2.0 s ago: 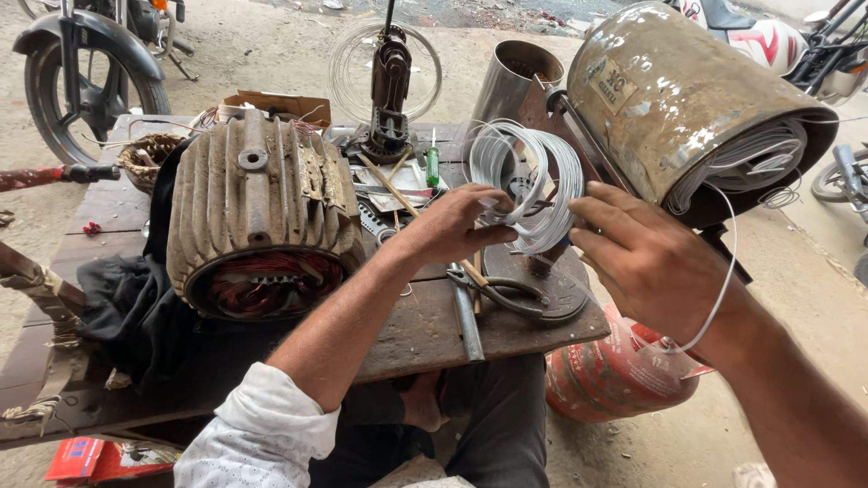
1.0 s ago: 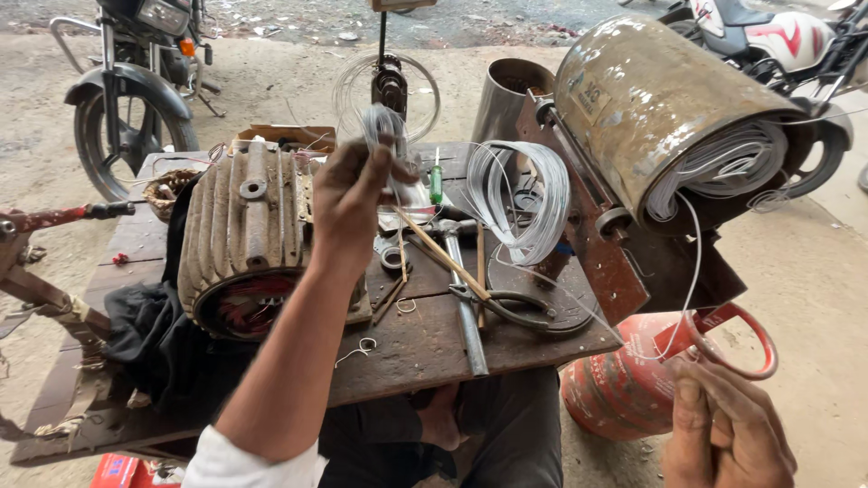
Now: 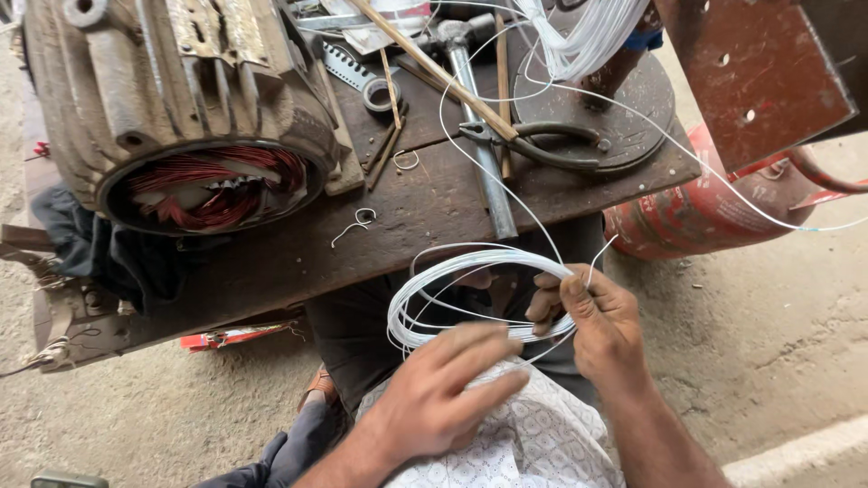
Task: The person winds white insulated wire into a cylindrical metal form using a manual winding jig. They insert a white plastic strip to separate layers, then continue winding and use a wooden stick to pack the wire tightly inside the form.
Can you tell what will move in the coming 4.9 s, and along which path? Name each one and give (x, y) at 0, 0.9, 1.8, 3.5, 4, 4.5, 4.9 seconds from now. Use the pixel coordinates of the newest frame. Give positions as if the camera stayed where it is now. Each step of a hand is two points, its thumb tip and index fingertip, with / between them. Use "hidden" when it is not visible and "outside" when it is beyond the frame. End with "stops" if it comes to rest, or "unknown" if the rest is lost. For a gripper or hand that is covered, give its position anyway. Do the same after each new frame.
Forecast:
small white wire coil: (477, 298) (484, 346) (486, 328) (464, 318) (480, 339) (452, 332) (430, 313)
left hand: (505, 384)/(520, 352) (436, 353)/(435, 317) (436, 330)/(441, 314) (412, 316)/(434, 297) (414, 362)/(445, 331) unknown
right hand: (573, 282)/(542, 282) (532, 297)/(534, 283) (746, 247)/(763, 215) (493, 289)/(509, 253) (535, 300)/(528, 272) (490, 349)/(449, 308) (474, 317)/(470, 265)

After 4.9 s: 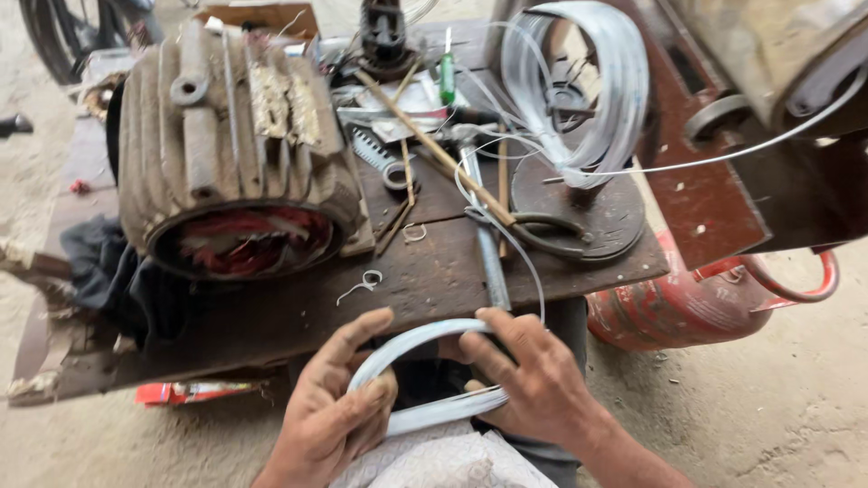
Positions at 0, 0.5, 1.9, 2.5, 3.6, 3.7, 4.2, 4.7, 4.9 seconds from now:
small white wire coil: (427, 375) (419, 357) (349, 333) (338, 340) (531, 313) (535, 320) (694, 395) (759, 370) (610, 408)
left hand: (377, 383)/(392, 318) (413, 407)/(395, 297) (185, 311)/(261, 300) (157, 325)/(246, 311) (407, 190)/(439, 179) (457, 170)/(463, 169) (542, 108)/(521, 96) (524, 116)/(499, 104) (509, 187)/(520, 151)
right hand: (466, 385)/(468, 332) (441, 406)/(462, 299) (489, 374)/(520, 334) (507, 366)/(512, 356) (645, 390)/(614, 355) (676, 404)/(626, 368) (838, 440)/(771, 421) (822, 437)/(772, 433) (747, 421)/(693, 418)

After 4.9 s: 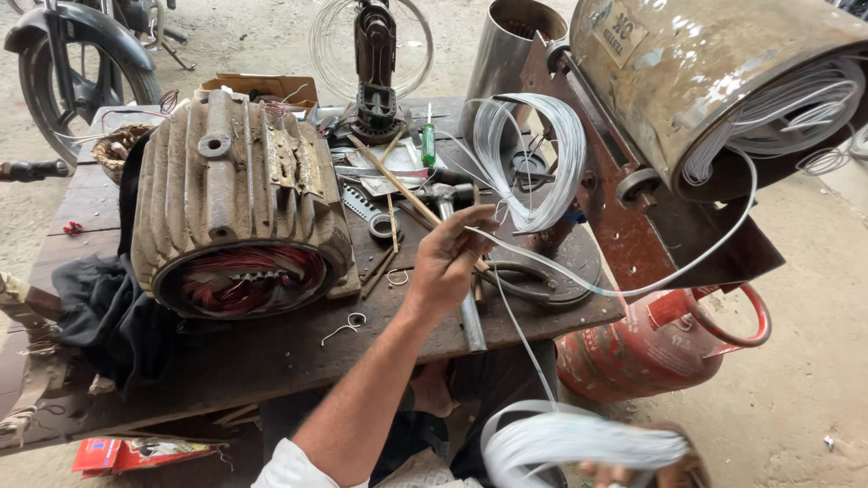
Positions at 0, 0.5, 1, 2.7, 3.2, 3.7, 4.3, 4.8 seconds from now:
small white wire coil: (576, 445) (529, 481) (658, 386) hidden hidden hidden (542, 476) (522, 459)
left hand: (481, 238)/(489, 208) (444, 238)/(452, 229) (426, 124)/(425, 118) (519, 66)/(539, 85) (521, 83)/(540, 92) (516, 121)/(530, 121) (482, 177)/(489, 176) (461, 172)/(470, 174)
right hand: (694, 451)/(649, 450) (683, 474)/(635, 452) (766, 442)/(713, 434) unknown

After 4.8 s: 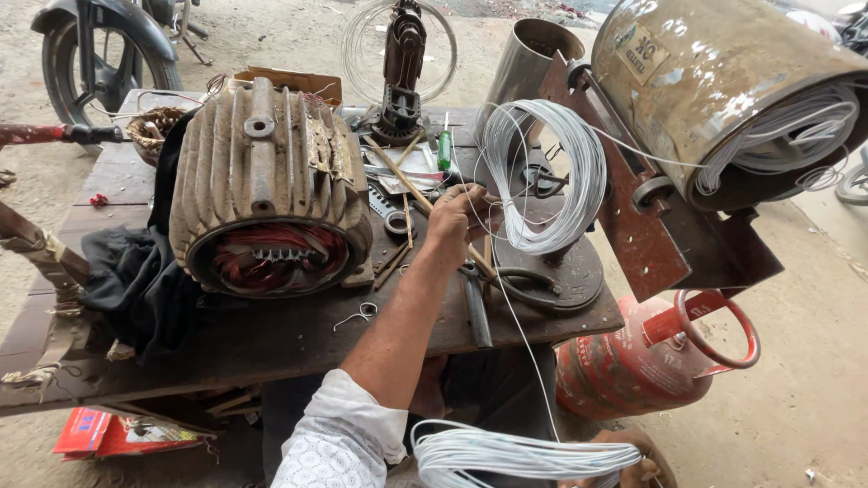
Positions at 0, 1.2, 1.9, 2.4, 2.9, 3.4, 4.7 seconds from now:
small white wire coil: (522, 454) (491, 448) outside (608, 379) (551, 315) (456, 286) (365, 190)
left hand: (480, 175)/(488, 178) (450, 260)/(444, 254) (462, 334)/(465, 320) (450, 312)/(443, 290) (475, 354)/(473, 331) (457, 323)/(438, 317) (380, 268)/(348, 253)
right hand: (643, 444)/(602, 429) (616, 439)/(578, 425) (589, 465)/(555, 452) (712, 428)/(661, 422) (644, 361)/(605, 358) (545, 334)/(527, 311) (594, 321)/(593, 313)

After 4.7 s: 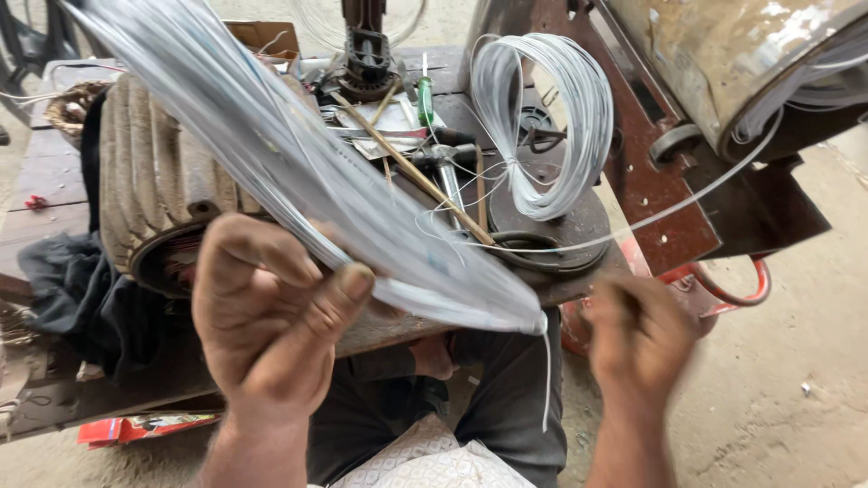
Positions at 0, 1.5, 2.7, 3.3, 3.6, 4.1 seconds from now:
small white wire coil: (312, 183) (630, 305) (569, 342) (595, 357) (581, 387) (658, 415)
left hand: (345, 278)/(301, 265) (702, 256)/(681, 187) (711, 409)/(652, 357) (628, 299)/(668, 241) (642, 314)/(663, 258) (636, 207)/(682, 186)
right hand: (603, 291)/(601, 281) (550, 366)/(714, 320) (519, 401)/(575, 316) (579, 351)/(613, 318) (589, 349)/(611, 332) (622, 353)/(675, 331)

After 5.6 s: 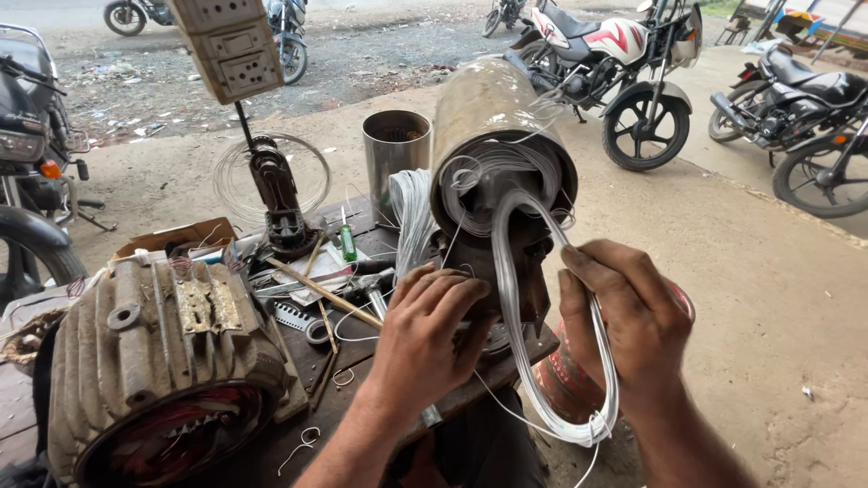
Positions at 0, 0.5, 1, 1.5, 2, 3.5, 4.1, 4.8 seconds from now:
small white wire coil: (556, 319) (534, 287) (534, 270) (536, 270) (535, 272) (521, 264) (526, 255) (538, 259)
left hand: (492, 314)/(483, 287) (520, 305)/(489, 240) (486, 274)/(492, 239) (492, 278)/(494, 247) (494, 270)/(506, 228) (501, 271)/(478, 197) (522, 277)/(482, 189) (491, 257)/(487, 184)
right hand: (564, 271)/(568, 254) (548, 235)/(552, 215) (538, 231)/(556, 212) (555, 238)/(540, 207) (559, 234)/(544, 206) (491, 270)/(492, 224) (488, 278)/(489, 235) (490, 278)/(497, 242)

